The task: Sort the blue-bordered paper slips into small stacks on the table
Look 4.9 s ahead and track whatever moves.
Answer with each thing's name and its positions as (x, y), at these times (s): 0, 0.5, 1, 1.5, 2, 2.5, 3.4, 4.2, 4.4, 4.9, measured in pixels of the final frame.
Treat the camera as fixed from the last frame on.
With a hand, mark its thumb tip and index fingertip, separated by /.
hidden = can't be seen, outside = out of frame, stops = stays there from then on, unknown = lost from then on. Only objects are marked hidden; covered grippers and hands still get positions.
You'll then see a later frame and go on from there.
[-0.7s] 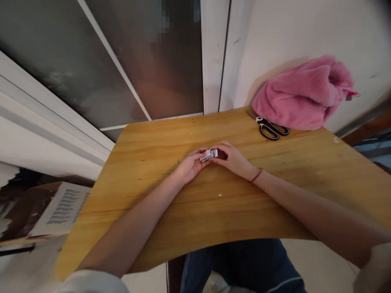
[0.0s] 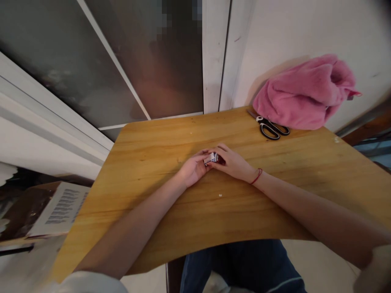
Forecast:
bunch of blue-bordered paper slips: (211, 158) (211, 155) (202, 155) (209, 154) (209, 154) (214, 156) (212, 155) (204, 152) (203, 152) (209, 154)
left hand: (209, 155)/(210, 150) (206, 152)/(209, 149) (200, 150)/(202, 148) (203, 151)/(206, 148) (203, 152)/(207, 147) (211, 157)/(213, 149) (207, 153)/(210, 150) (198, 150)/(199, 145) (198, 150)/(199, 145) (205, 153)/(205, 150)
right hand: (208, 164)/(207, 154) (212, 155)/(213, 149) (215, 149)/(215, 145) (210, 158)/(209, 151) (209, 160)/(207, 147) (208, 162)/(208, 150) (210, 159)/(209, 152) (216, 148)/(216, 144) (215, 149)/(216, 144) (209, 161)/(208, 151)

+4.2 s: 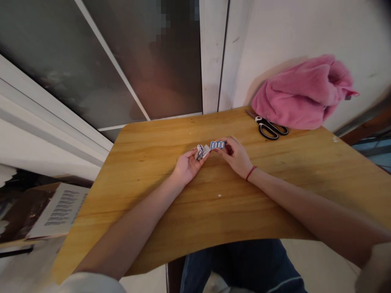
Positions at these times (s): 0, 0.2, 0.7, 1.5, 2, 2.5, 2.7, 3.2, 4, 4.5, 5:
bunch of blue-bordered paper slips: (203, 152) (202, 152) (208, 154) (210, 156) (207, 156) (205, 152) (207, 153) (210, 155) (202, 152) (205, 152) (207, 155)
left hand: (197, 150)/(198, 145) (198, 150)/(198, 145) (204, 153)/(204, 151) (207, 153)/(209, 151) (203, 153)/(206, 149) (201, 151)/(203, 147) (203, 152)/(205, 149) (207, 154)/(209, 151) (200, 152)/(201, 146) (203, 152)/(203, 148) (203, 153)/(206, 147)
right hand: (215, 148)/(216, 144) (214, 149)/(215, 145) (208, 161)/(207, 151) (208, 161)/(209, 153) (213, 150)/(215, 146) (212, 152)/(214, 148) (209, 157)/(211, 151) (207, 164)/(210, 157) (214, 149)/(216, 143) (211, 155)/(212, 148) (207, 164)/(207, 151)

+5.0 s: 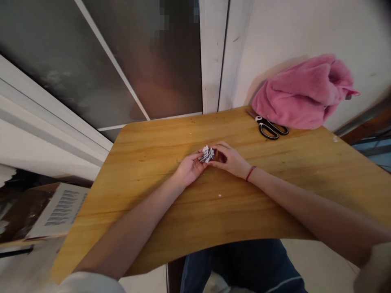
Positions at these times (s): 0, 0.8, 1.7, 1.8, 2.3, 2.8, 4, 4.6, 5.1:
bunch of blue-bordered paper slips: (207, 155) (213, 155) (219, 164) (219, 164) (223, 160) (221, 160) (226, 154) (239, 102) (220, 154)
left hand: (203, 153)/(206, 147) (209, 155)/(211, 151) (208, 164)/(210, 158) (208, 162)/(210, 158) (209, 157)/(216, 157) (215, 157)/(218, 156) (217, 156)/(224, 155) (213, 154)/(219, 154) (206, 155)/(209, 155)
right hand: (207, 164)/(207, 151) (207, 166)/(206, 149) (206, 165)/(209, 164) (208, 164)/(206, 163) (215, 157)/(209, 154) (215, 161)/(206, 151) (216, 149)/(214, 148) (244, 58)/(237, 97) (243, 56)/(233, 97)

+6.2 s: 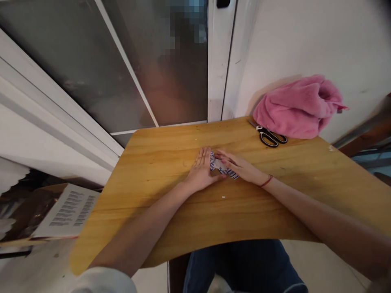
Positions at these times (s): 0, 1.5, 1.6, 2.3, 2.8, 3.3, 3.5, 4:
bunch of blue-bordered paper slips: (220, 165) (226, 174) (226, 175) (225, 178) (222, 177) (213, 172) (220, 184) hidden
left hand: (225, 175)/(212, 148) (234, 177)/(231, 167) (234, 177)/(229, 170) (232, 178)/(225, 178) (226, 174)/(220, 176) (220, 170)/(212, 176) (226, 184)/(217, 182) (225, 180)/(217, 182)
right hand: (222, 161)/(215, 150) (241, 145)/(239, 146) (242, 145)/(239, 146) (238, 147)/(237, 148) (238, 148)/(237, 148) (238, 148)/(235, 149) stops

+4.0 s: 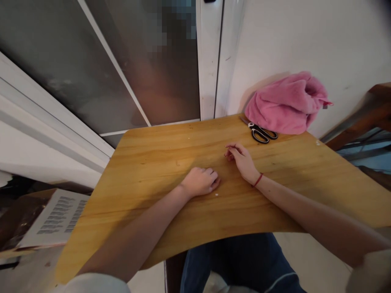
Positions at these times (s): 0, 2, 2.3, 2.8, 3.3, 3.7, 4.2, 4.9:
left hand: (219, 178)/(211, 180) (229, 176)/(227, 170) (229, 179)/(230, 169) (230, 178)/(232, 167) (235, 185)/(233, 168) (229, 185)/(236, 171) (230, 182)/(235, 169) (231, 180)/(236, 170)
right hand: (229, 147)/(227, 147) (218, 168)/(217, 169) unknown

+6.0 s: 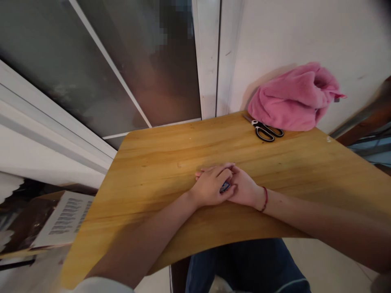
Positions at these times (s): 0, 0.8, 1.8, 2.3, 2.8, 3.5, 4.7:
bunch of blue-bordered paper slips: (224, 186) (224, 180) (263, 79) (260, 75) (256, 79) stops
left hand: (233, 186)/(229, 185) (230, 181)/(233, 169) (196, 152)/(197, 148) (199, 152)/(201, 150) stops
right hand: (221, 165)/(205, 166) (222, 163)/(219, 165) (270, 22)/(268, 66) (262, 32)/(262, 65) (259, 34)/(256, 67) (258, 38)/(253, 67) (258, 37)/(252, 66)

